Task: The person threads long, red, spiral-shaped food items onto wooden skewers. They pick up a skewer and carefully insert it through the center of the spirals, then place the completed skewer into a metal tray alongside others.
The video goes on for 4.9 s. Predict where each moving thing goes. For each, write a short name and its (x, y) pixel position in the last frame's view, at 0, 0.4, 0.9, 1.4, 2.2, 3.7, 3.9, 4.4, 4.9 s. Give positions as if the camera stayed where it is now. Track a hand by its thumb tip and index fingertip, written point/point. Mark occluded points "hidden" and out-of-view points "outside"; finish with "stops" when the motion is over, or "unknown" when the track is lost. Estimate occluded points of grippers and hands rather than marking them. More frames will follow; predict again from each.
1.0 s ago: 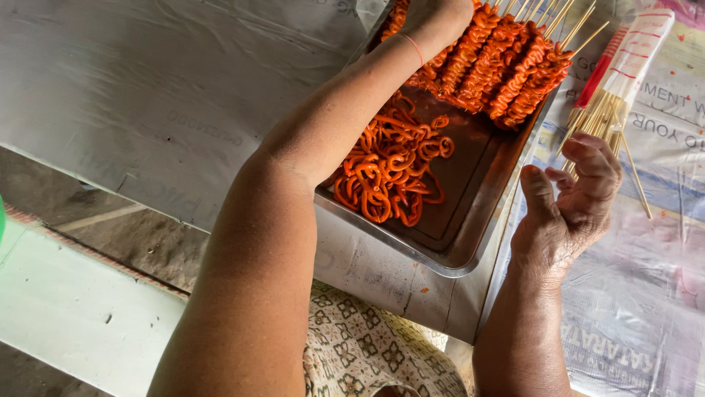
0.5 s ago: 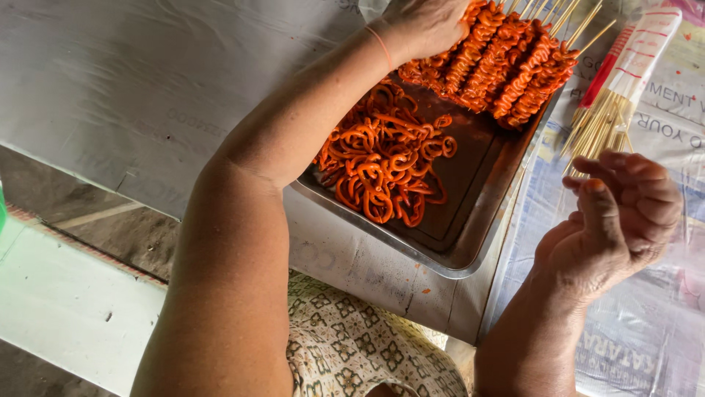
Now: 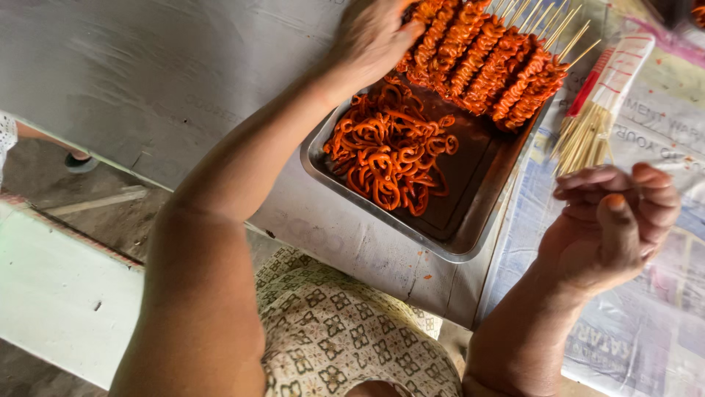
skewer of red spiral food: (421, 24) (386, 30) stops
thin wooden skewer: (612, 237) (612, 237) (612, 237) (612, 237) (612, 237) (594, 186) (610, 187) (606, 180) (480, 105)
long red food strand: hidden hidden hidden hidden hidden (380, 142) (381, 130) (414, 107) (409, 88)
left hand: (417, 25)/outside (381, 147)/(385, 123) (381, 157)/(381, 131) (378, 159)/(376, 135) (391, 151)/(385, 142) (383, 146)/(380, 139) (395, 111)/(397, 108) (458, 36)/(456, 65) (418, 55)/(423, 45)
right hand: (614, 202)/(643, 177) outside outside outside outside/(641, 396) (610, 200)/(603, 202) (601, 229)/(599, 225) (573, 222)/(574, 221) (491, 155)/(493, 150)

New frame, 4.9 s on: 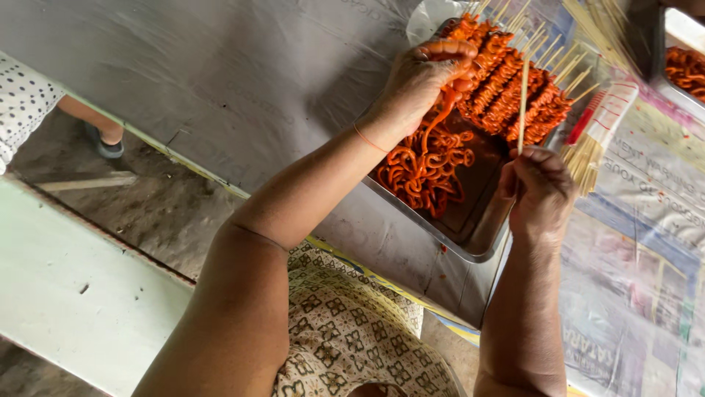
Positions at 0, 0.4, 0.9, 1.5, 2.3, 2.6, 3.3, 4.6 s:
thin wooden skewer: (523, 108) (487, 115) (479, 118) (483, 117) (492, 119) (498, 124) (490, 131) (492, 134)
long red food strand: (453, 90) (457, 105) (445, 99) (448, 101) (470, 120) (469, 106) (467, 106) (473, 103)
left hand: (466, 61)/(471, 53) (466, 82)/(473, 81) (453, 61)/(458, 63) (460, 68)/(464, 65) (481, 103)/(489, 105) (467, 96)/(467, 96) (463, 80)/(469, 81) (471, 94)/(473, 88)
right hand: (522, 158)/(524, 153) (500, 160)/(496, 158) (496, 168)/(494, 165) (497, 168)/(494, 164) (502, 168)/(501, 164) (511, 170)/(513, 166) (510, 170)/(512, 168) (517, 172)/(514, 174)

